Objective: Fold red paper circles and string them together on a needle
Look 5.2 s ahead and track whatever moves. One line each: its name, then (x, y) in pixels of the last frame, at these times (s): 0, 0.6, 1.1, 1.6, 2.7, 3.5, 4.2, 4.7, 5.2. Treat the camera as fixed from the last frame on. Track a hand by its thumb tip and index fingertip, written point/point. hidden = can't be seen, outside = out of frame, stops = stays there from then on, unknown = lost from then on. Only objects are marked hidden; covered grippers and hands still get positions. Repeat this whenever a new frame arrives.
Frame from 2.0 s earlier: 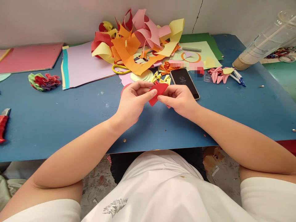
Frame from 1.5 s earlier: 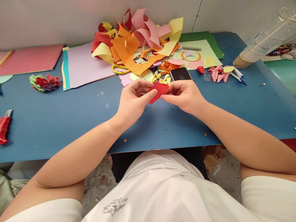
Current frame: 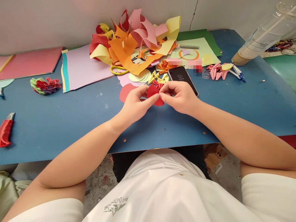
red paper circle: (154, 92) (143, 87) (152, 94) (154, 88) (159, 90) (159, 93) (159, 91) (157, 95) (158, 99)
left hand: (165, 97)/(156, 99) (147, 79)/(140, 84) (160, 91)/(154, 96) (159, 78)/(157, 89) (160, 95)/(157, 90) (157, 81)/(151, 87) (161, 86)/(152, 88) (158, 94)/(152, 85) (161, 92)/(156, 87)
right hand: (156, 98)/(161, 99) (162, 100)/(165, 99) (150, 107)/(154, 100) (154, 100)/(158, 97) (158, 96)/(158, 89) (159, 103)/(149, 90) (156, 104)/(154, 87) (153, 95)/(155, 91) (156, 98)/(157, 90)

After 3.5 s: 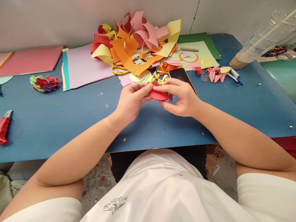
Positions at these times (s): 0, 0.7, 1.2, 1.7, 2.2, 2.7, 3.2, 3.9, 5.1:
red paper circle: (159, 94) (160, 91) (158, 96) (158, 99) (157, 101) (158, 104) (158, 104) (157, 104) (156, 101)
left hand: (158, 81)/(152, 87) (162, 86)/(153, 89) (158, 94)/(153, 85) (161, 93)/(156, 87) (162, 91)/(158, 86) (168, 98)/(159, 94) (168, 96)/(158, 94) (168, 95)/(158, 93) (161, 96)/(155, 92)
right hand: (159, 104)/(149, 90) (156, 104)/(155, 87) (154, 95)/(155, 91) (156, 98)/(158, 91) (152, 97)/(162, 94) (152, 93)/(162, 97) (154, 96)/(163, 98) (151, 96)/(164, 98) (153, 98)/(160, 99)

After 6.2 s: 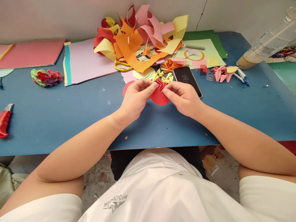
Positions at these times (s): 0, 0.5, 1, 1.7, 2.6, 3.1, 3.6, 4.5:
red paper circle: (159, 94) (156, 93) (152, 92) (164, 86) (165, 90) (163, 86) (162, 88) (162, 89)
left hand: (163, 83)/(154, 88) (167, 94)/(158, 86) (160, 90)/(152, 82) (175, 89)/(164, 91) (171, 86)/(161, 94) (165, 79)/(161, 89) (167, 83)/(157, 91) (167, 85)/(155, 85)
right hand: (159, 92)/(164, 98) (162, 95)/(166, 99) (160, 94)/(167, 92) (164, 83)/(166, 89) (163, 89)/(165, 80) (158, 94)/(161, 85) (160, 93)/(162, 94) (165, 99)/(162, 99)

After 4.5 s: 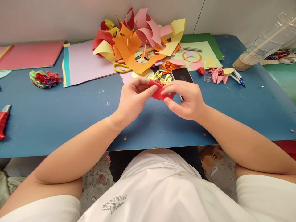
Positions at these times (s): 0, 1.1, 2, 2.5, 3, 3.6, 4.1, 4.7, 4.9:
red paper circle: (160, 91) (163, 93) (157, 90) (155, 90) (155, 91) (155, 91) (155, 94) (157, 91) (160, 90)
left hand: (165, 87)/(153, 87) (168, 96)/(157, 85) (167, 98)/(152, 88) (168, 97)/(154, 90) (171, 94)/(154, 93) (170, 95)/(154, 92) (173, 101)/(158, 97) (165, 94)/(159, 95) (165, 93)/(157, 94)
right hand: (164, 100)/(160, 99) (165, 91)/(160, 93) (160, 93)/(165, 81) (158, 93)/(163, 89) (157, 92)/(164, 91) (156, 90)/(164, 91) (159, 94)/(163, 96) (157, 95)/(161, 94) (157, 95)/(163, 87)

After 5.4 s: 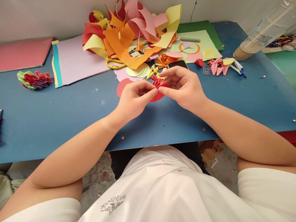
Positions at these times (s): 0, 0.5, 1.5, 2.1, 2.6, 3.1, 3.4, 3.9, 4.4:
red paper circle: (157, 90) (157, 91) (162, 93) (160, 90) (157, 86) (153, 81) (147, 77) (155, 85) (154, 89)
left hand: (164, 91)/(157, 95) (163, 96)/(156, 100) (167, 94)/(158, 98) (171, 101)/(162, 97) (162, 94)/(160, 89) unknown
right hand: (151, 92)/(158, 79) (152, 93)/(158, 83) (158, 92)/(169, 92) (154, 98)/(153, 89) (158, 94)/(154, 83) (155, 88)/(159, 77) (158, 79)/(166, 73) (158, 84)/(160, 89) (152, 91)/(161, 94)

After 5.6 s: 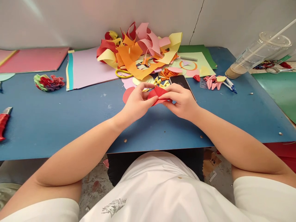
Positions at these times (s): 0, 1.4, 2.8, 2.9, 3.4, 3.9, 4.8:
red paper circle: (158, 96) (157, 98) (160, 99) (160, 99) (159, 97) (157, 100) (156, 101)
left hand: (161, 101)/(154, 89) (162, 99)/(158, 98) (165, 101)/(158, 99) (164, 101)/(157, 99) (158, 99)/(160, 100) (160, 103)/(156, 107) (163, 104)/(156, 107)
right hand: (159, 102)/(158, 102) (161, 100)/(162, 103) (158, 104)/(163, 90) (159, 104)/(161, 90) (160, 99)/(160, 99) (160, 99)/(162, 104) (159, 100)/(162, 103)

